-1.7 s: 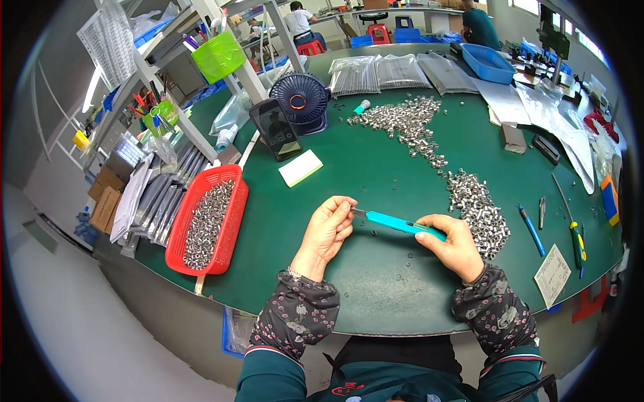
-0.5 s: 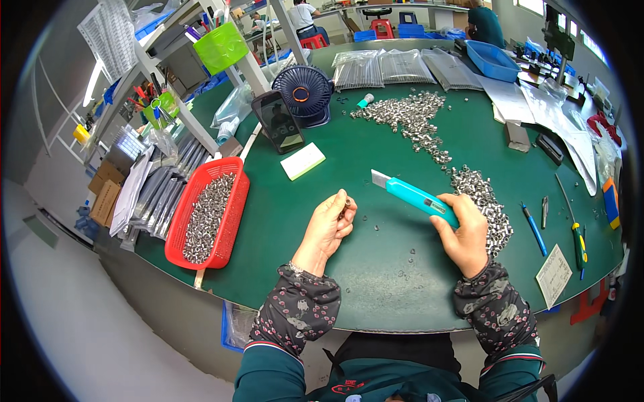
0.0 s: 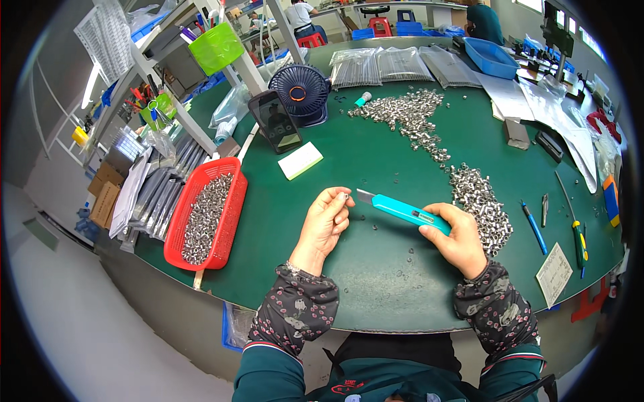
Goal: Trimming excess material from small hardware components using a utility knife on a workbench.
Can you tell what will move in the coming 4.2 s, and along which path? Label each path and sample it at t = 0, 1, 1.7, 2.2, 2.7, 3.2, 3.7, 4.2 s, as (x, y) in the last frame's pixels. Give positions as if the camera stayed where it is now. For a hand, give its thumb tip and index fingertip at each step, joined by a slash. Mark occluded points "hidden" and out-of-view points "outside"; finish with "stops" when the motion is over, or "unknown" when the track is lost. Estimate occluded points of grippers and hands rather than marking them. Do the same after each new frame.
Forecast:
teal utility knife: (404, 211) (404, 211) (400, 220) (411, 204) (401, 220) (401, 220) (420, 193) (430, 187)
left hand: (342, 193)/(348, 192) (338, 191)/(349, 193) (343, 195)/(350, 192) (339, 192)/(348, 198) (342, 194)/(351, 192) (344, 195)/(351, 196) (336, 192)/(345, 199) (204, 176)/(210, 172)
right hand: (424, 230)/(428, 213) (423, 231)/(427, 213) (418, 238)/(423, 220) (428, 226)/(435, 207) (419, 236)/(423, 217) (419, 237)/(422, 220) (439, 219)/(445, 200) (449, 213)/(456, 193)

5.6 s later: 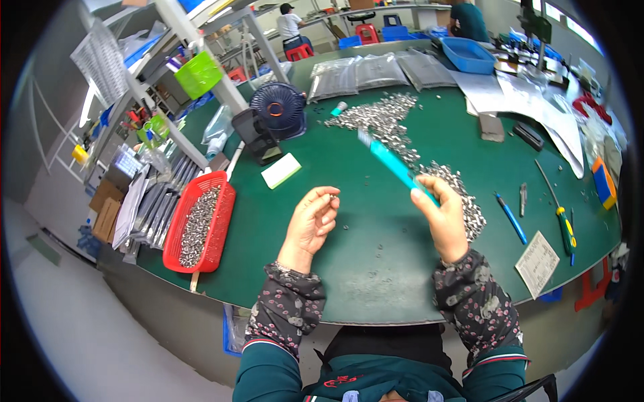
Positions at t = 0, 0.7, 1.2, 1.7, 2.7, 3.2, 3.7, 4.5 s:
teal utility knife: (399, 168) (372, 217) (371, 215) (370, 216) (369, 220) (375, 208) (372, 216) (373, 210)
small silver metal part: (333, 197) (326, 200) (325, 204) (324, 206) (325, 218) (324, 200) stops
left hand: (328, 198)/(334, 192) (319, 196)/(327, 196) (318, 196)/(328, 200) (317, 194)/(325, 206) (325, 200)/(319, 219) (317, 195)/(323, 205) (315, 196)/(321, 195) (318, 197)/(327, 202)
right hand: (413, 194)/(415, 184) (389, 230)/(392, 221) (390, 228)/(396, 212) (391, 228)/(397, 212) (394, 229)/(399, 212) (397, 221)/(406, 207) (389, 229)/(395, 224) (396, 221)/(405, 207)

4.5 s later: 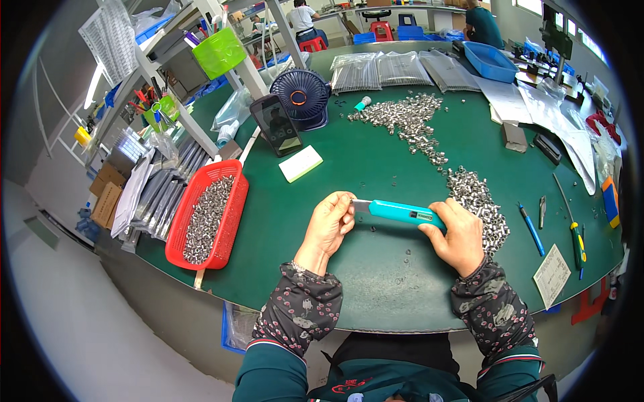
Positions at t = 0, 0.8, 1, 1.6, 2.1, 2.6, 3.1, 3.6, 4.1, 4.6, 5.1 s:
teal utility knife: (402, 213) (413, 204) (404, 211) (400, 216) (413, 197) (404, 212) (404, 217) (414, 197) (476, 141) (499, 142) (473, 144)
left hand: (344, 194)/(352, 200) (339, 191)/(347, 192) (341, 191)/(349, 193) (344, 194)/(351, 196) (341, 193)/(351, 204) (338, 190)/(346, 192) (349, 195)/(354, 198) (341, 194)/(351, 199) (375, 196)/(374, 198) (439, 201)/(436, 193) (415, 203)/(411, 201)
right hand: (425, 226)/(435, 212) (430, 223)/(439, 206) (424, 226)/(433, 211) (420, 231)/(424, 217) (431, 221)/(439, 202) (422, 229)/(426, 212) (423, 231)/(427, 216) (438, 217)/(444, 200) (483, 178)/(492, 164) (497, 171)/(504, 161) (477, 176)/(484, 162)

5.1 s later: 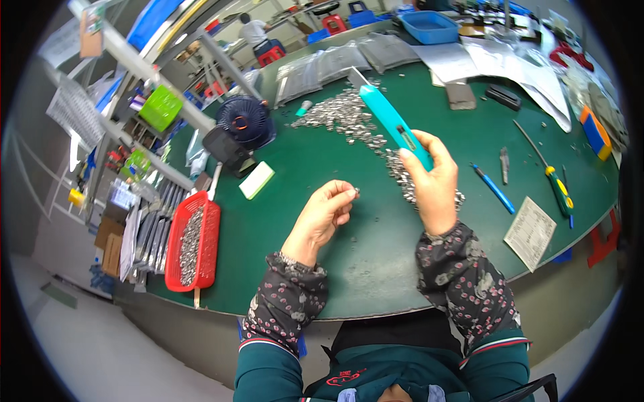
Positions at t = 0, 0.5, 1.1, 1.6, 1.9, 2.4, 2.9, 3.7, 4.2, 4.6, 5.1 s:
teal utility knife: (391, 122) (356, 180) (341, 212) (341, 212) (341, 212) (342, 209) (346, 202) (352, 191) (348, 205) (347, 210) (344, 212)
small silver metal part: (356, 192) (294, 202) (296, 206) (299, 209) (298, 210) (297, 204) (297, 201) (292, 199) (296, 200) (298, 202) (300, 208)
left hand: (355, 193)/(352, 193) (288, 203)/(292, 200) (287, 202)/(294, 200) (290, 200)/(299, 208) (290, 198)/(299, 210) (287, 198)/(296, 206) (289, 199)/(294, 198) (285, 197)/(293, 198) (291, 200)/(295, 195) (291, 201)/(298, 196) (292, 200)/(303, 203)
right hand: (403, 153)/(411, 136) (375, 200)/(378, 183) (362, 223)/(361, 208) (365, 223)/(363, 202) stops

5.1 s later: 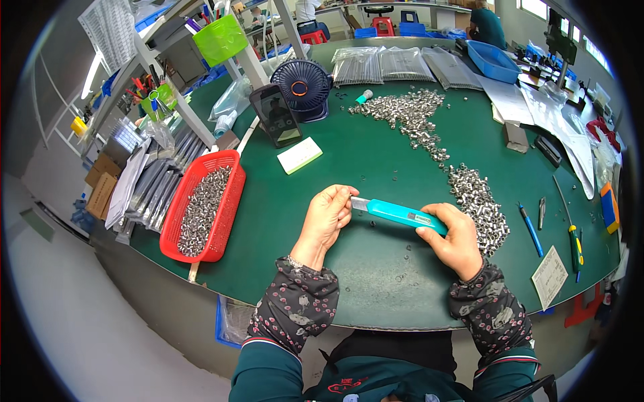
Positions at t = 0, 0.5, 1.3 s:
left hand: (345, 187)/(355, 193) (345, 185)/(354, 197) (348, 185)/(345, 208)

